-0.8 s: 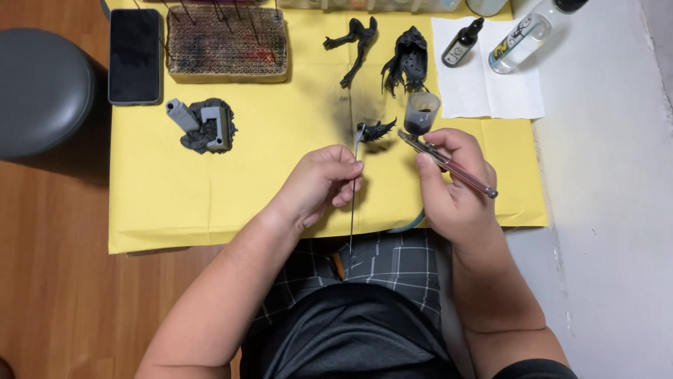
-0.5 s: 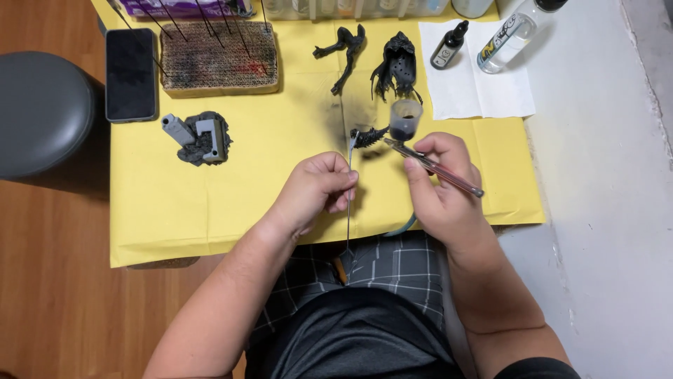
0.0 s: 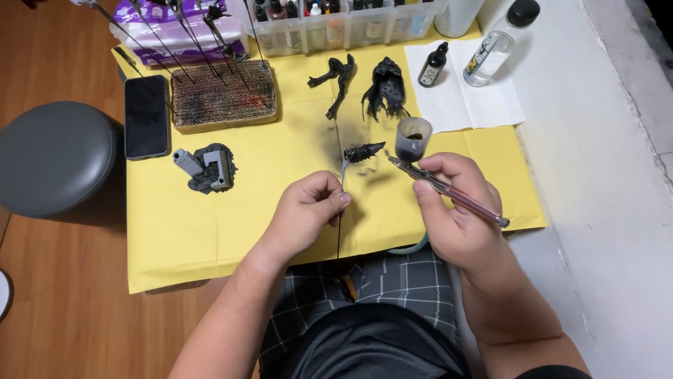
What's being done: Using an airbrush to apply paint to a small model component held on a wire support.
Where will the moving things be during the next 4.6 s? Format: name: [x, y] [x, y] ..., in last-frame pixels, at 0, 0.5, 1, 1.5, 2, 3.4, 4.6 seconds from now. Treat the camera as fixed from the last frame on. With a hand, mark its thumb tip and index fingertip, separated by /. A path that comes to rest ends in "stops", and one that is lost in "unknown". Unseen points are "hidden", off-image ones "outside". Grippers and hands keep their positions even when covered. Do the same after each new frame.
airbrush with pink handle and paint cup: [431, 181] [421, 175] [421, 171] [465, 190] [479, 191] [409, 189] [437, 169]
small spiky black model part on a wire clip: [359, 154] [358, 154] [360, 157] [331, 150] [367, 191] [361, 158] [264, 134]
left hand: [346, 197]/[341, 204] [344, 197]/[341, 205] [344, 198]/[341, 208] [337, 191]/[342, 198] [332, 166]/[337, 167] [312, 148]/[317, 159] [287, 160]/[288, 161]
right hand: [423, 175]/[424, 160] [416, 171]/[418, 161] [416, 170]/[419, 159] [453, 189]/[461, 168] [467, 191]/[478, 173] [403, 188]/[405, 179] [428, 163]/[433, 149]

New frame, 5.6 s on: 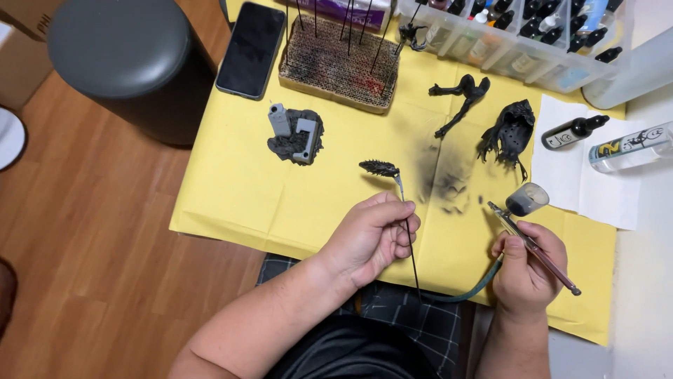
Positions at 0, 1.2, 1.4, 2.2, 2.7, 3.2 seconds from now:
small spiky black model part on a wire clip: [383, 168] [418, 169] [420, 169] [464, 207] [462, 242] [469, 248]
left hand: [414, 208]/[391, 218] [423, 213]/[413, 219] [425, 213]/[415, 219] [436, 254]/[426, 252] [431, 272]/[425, 269] [433, 271]/[419, 270]

